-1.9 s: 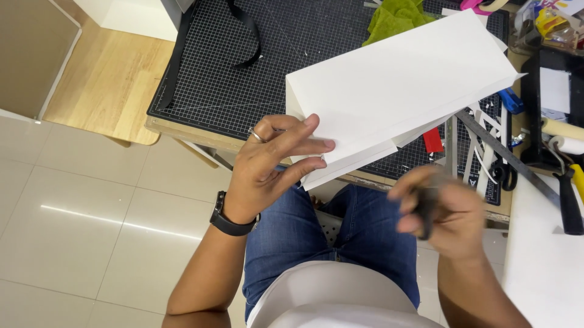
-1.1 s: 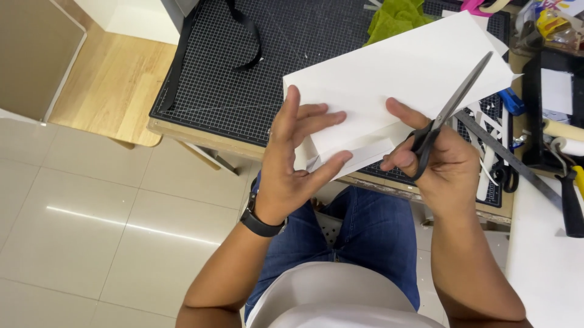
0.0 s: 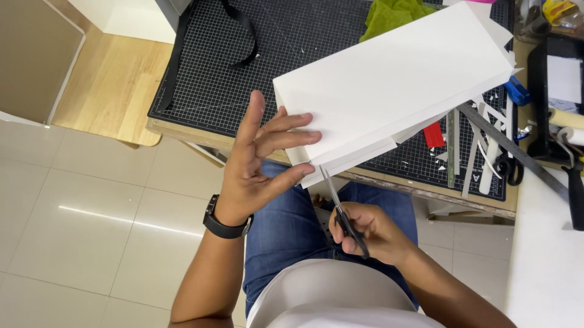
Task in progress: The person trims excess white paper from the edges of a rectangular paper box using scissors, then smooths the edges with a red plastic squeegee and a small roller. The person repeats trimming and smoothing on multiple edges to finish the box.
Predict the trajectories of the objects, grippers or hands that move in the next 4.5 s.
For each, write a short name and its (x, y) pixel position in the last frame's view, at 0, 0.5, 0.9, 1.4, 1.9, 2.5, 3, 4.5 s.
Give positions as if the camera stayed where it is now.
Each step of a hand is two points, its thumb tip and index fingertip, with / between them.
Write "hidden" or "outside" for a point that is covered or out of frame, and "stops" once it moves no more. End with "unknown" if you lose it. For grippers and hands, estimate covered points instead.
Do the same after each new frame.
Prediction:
white paper box: (391, 87) (389, 86) (390, 87) (387, 88) (386, 88) (382, 83) (375, 72) (371, 80)
black-handled scissors: (342, 214) (343, 210) (337, 208) (342, 210) (411, 144) (550, 125) outside (436, 181)
left hand: (309, 170)/(254, 96) (311, 169)/(255, 94) (313, 169)/(257, 96) (309, 168)/(258, 96) (297, 164)/(263, 111) (286, 114)/(223, 71) (306, 131)/(312, 119) (465, 98)/(455, 91)
right hand: (345, 245)/(342, 242) (343, 242)/(345, 241) (340, 243)/(346, 242) (338, 237)/(351, 239) (373, 173)/(379, 167) (484, 149)/(478, 134) (558, 109)/(506, 93) (411, 200)/(409, 198)

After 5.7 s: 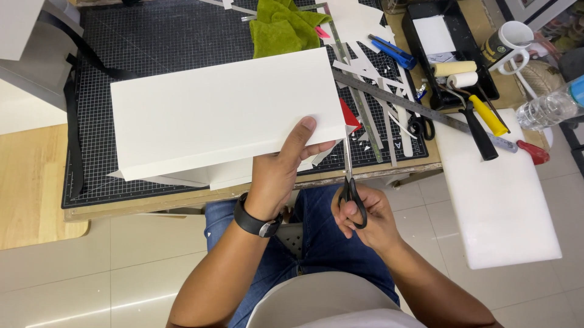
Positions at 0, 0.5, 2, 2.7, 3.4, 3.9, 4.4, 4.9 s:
white paper box: (228, 118) (228, 116) (231, 144) (243, 127) (243, 127) (241, 128) (241, 134) (243, 135)
black-handled scissors: (350, 179) (368, 175) hidden (390, 126) stops
red plastic squeegee: (350, 115) (350, 115) (350, 115) (342, 107) (334, 168) (334, 168) (362, 146) (374, 144)
left hand: (311, 114)/(311, 103) (309, 105)/(310, 100) (313, 124)/(279, 92) (330, 140)/(292, 113) (330, 139)/(295, 110) (330, 136)/(295, 109) (308, 105)/(293, 103) (318, 102)/(298, 84)
right hand: (345, 204)/(343, 220) (343, 194)/(344, 200) (391, 140)/(387, 139) (342, 119)/(354, 107) (333, 177)/(329, 158) (331, 177)/(328, 158) (347, 142)/(354, 128) (345, 143)/(341, 143)

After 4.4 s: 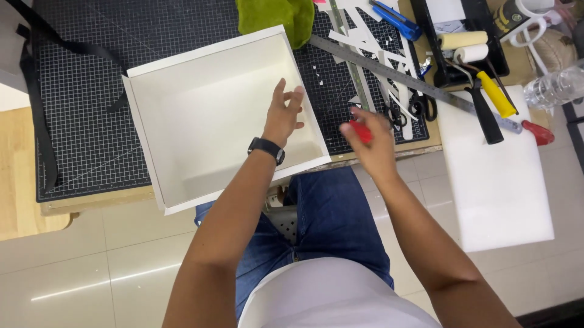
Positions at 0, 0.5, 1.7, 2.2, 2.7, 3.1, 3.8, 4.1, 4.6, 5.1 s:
black-handled scissors: (392, 108) (392, 108) (392, 108) (392, 108) (392, 108) (387, 105) (351, 177) stops
left hand: (299, 84)/(282, 81) (310, 79)/(287, 59) (308, 78)/(286, 57) (307, 78)/(286, 57) (307, 76)/(284, 55) (305, 72)/(277, 60) (342, 117)/(303, 91) stops
right hand: (342, 127)/(351, 110) (341, 128)/(336, 127) (338, 146)/(340, 146) (349, 144)/(346, 147) (360, 138)/(367, 133) (389, 118)/(399, 115) (348, 195)/(358, 197) stops

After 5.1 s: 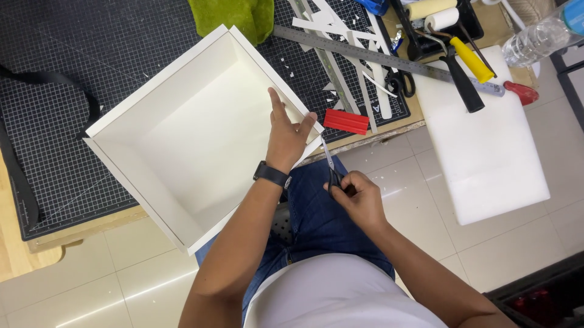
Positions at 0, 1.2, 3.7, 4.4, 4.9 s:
black-handled scissors: (333, 171) (369, 105) stops
small yellow-handled roller: (461, 48) (467, 37) outside stops
green cloth: (233, 15) (233, 15) (233, 15) (229, 3) outside
left hand: (312, 113)/(269, 91) (288, 92)/(286, 83) (153, 101)/(138, 76) (207, 19)/(210, 10) outside
right hand: (331, 188)/(342, 190) (462, 58)/(476, 54) outside outside outside

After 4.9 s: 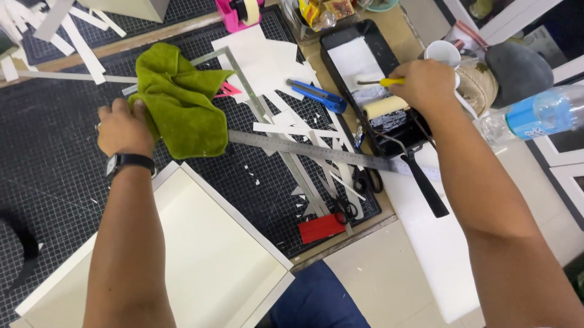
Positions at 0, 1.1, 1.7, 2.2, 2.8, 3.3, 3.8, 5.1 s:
white paper box: (173, 260) (173, 260) (173, 260) (177, 274) (177, 272) (172, 278) (168, 282) (153, 299)
small yellow-handled roller: (385, 82) (414, 125) (309, 242) (229, 234) (208, 194) (205, 189) (211, 181) (315, 294)
green cloth: (181, 102) (162, 120) stops
left hand: (135, 101)/(130, 113) (119, 159)/(104, 159) (121, 188)/(121, 148) (109, 163)/(158, 125) (94, 160)/(150, 123) (90, 159)/(143, 123) (94, 156)/(142, 122) (96, 160)/(141, 111)
right hand: (392, 85)/(394, 79) (420, 134)/(425, 123) (331, 262)/(322, 244) (248, 248)/(240, 228) (222, 208)/(220, 186) (222, 202)/(216, 181) (228, 196)/(224, 177) outside/(328, 294)

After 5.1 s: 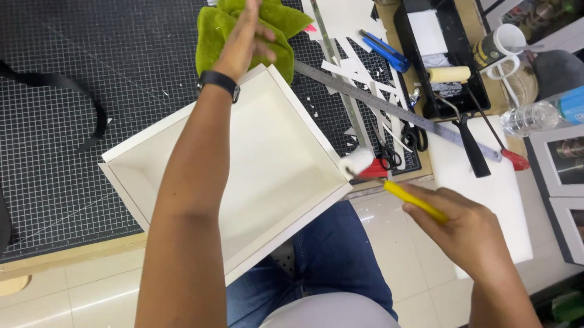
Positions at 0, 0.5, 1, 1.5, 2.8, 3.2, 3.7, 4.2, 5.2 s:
white paper box: (228, 173) (230, 182) (237, 185) (243, 186) (274, 192) (258, 188) (243, 194) (222, 178) (216, 176)
red plastic squeegee: (372, 169) (372, 169) (372, 169) (372, 169) (372, 169) (372, 169) (361, 150) (344, 144) (322, 184)
small yellow-handled roller: (390, 185) (382, 191) (391, 196) (401, 202) (479, 109) (470, 115) stops
left hand: (248, 6)/outside (347, 99)/(345, 65) (356, 113)/(355, 76) (365, 126)/(365, 89) (383, 236)/(396, 180) (273, 249)/(283, 192) (306, 187)/(264, 143) (311, 162)/(269, 115) (321, 169)/(276, 128)
right hand: (410, 213)/(406, 183) (399, 215)/(393, 189) (407, 217)/(402, 192) (418, 223)/(413, 197) (480, 124)/(489, 109) (428, 131)/(437, 120) (361, 155)/(365, 144) (340, 154)/(344, 127) (325, 191)/(320, 172)

